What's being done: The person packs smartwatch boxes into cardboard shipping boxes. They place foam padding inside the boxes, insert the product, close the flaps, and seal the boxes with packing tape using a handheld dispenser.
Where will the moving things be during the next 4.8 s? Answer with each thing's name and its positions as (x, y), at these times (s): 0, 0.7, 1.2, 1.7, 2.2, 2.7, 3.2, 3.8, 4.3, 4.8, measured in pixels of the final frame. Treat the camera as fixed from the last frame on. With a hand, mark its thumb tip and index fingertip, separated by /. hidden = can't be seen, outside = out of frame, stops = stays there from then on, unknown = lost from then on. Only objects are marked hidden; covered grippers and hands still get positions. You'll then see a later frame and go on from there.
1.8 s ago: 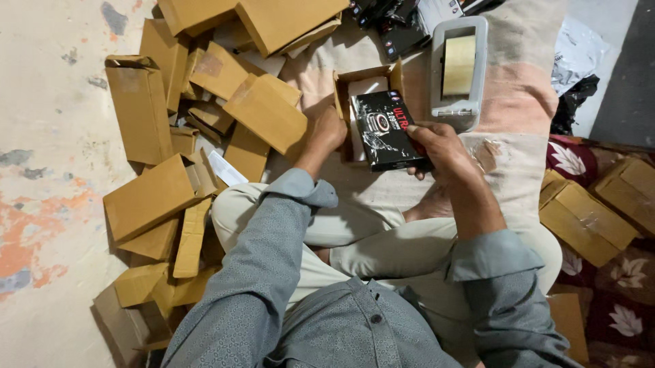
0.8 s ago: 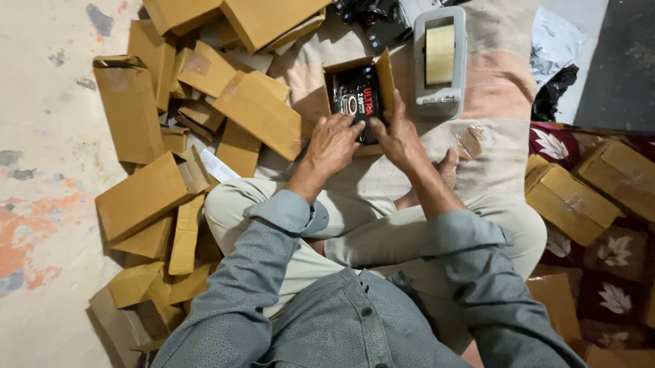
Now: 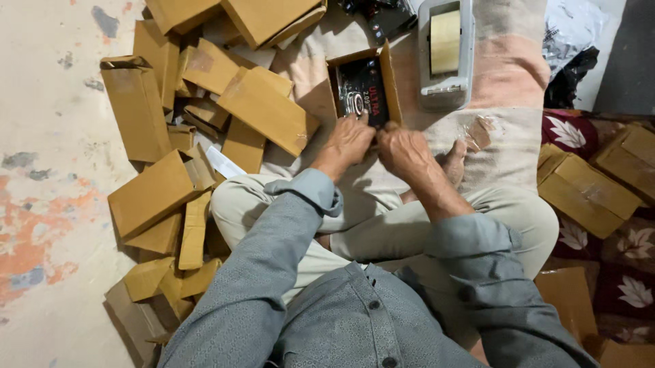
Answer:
strip of clear packing tape: hidden hidden hidden hidden hidden hidden (440, 100) (446, 105) (422, 133) (352, 101)
left hand: (364, 145)/(363, 141) (385, 110)/(354, 92) (357, 112)/(345, 72) (385, 110)/(365, 83) (430, 106)/(374, 75) (424, 113)/(377, 79) (423, 108)/(373, 73) (437, 103)/(378, 72) (428, 111)/(378, 73) (375, 120)/(329, 88)
right hand: (383, 145)/(385, 143) (390, 115)/(398, 106) (382, 127)/(390, 97) (386, 130)/(388, 127) (466, 68)/(473, 65) (447, 74)/(460, 73) (443, 112)/(440, 128) (443, 114)/(442, 128) (420, 139)/(423, 148) (370, 118)/(371, 129)

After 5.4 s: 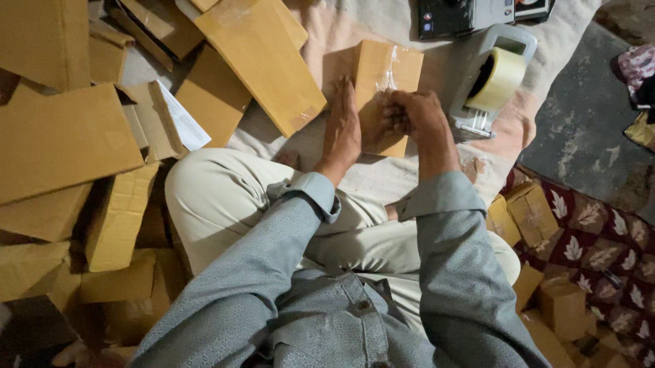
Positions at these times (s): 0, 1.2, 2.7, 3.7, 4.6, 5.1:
small cardboard shipping box: (386, 98) (386, 92) (377, 127) (373, 82) (373, 80) (379, 81)
strip of clear packing tape: (388, 84) (387, 88) (381, 117) hidden hidden (382, 68)
left hand: (352, 110)/(346, 74) (394, 75)/(377, 33) (362, 80)/(339, 77) (380, 47)/(362, 32) (381, 40)/(363, 38) (385, 67)/(353, 25)
right hand: (392, 90)/(389, 102) (383, 137)/(397, 134) (375, 186)/(404, 149) (384, 56)/(413, 35) (388, 45)/(399, 52) (412, 80)/(437, 55)

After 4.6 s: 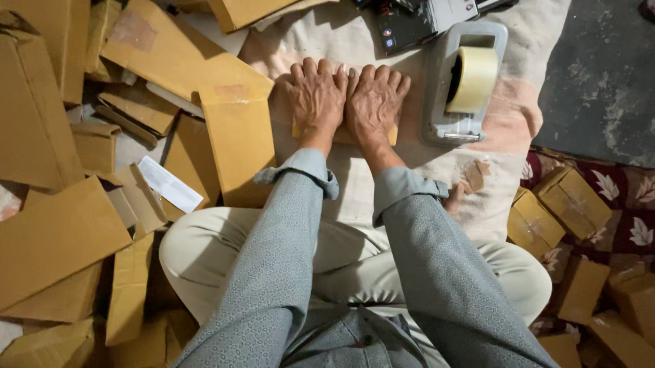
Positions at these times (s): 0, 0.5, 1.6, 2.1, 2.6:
small cardboard shipping box: (345, 110) (351, 110) (355, 122) (352, 125) (351, 135)
strip of clear packing tape: hidden (352, 97) hidden hidden (351, 131)
left hand: (344, 70)/(326, 71) (354, 97)/(312, 63) (357, 99)/(345, 88) (354, 92)/(338, 92) (334, 166)/(343, 102)
right hand: (352, 74)/(367, 76) (386, 100)/(406, 70) (365, 101)/(375, 94) (370, 89)/(379, 93) (366, 175)/(371, 119)

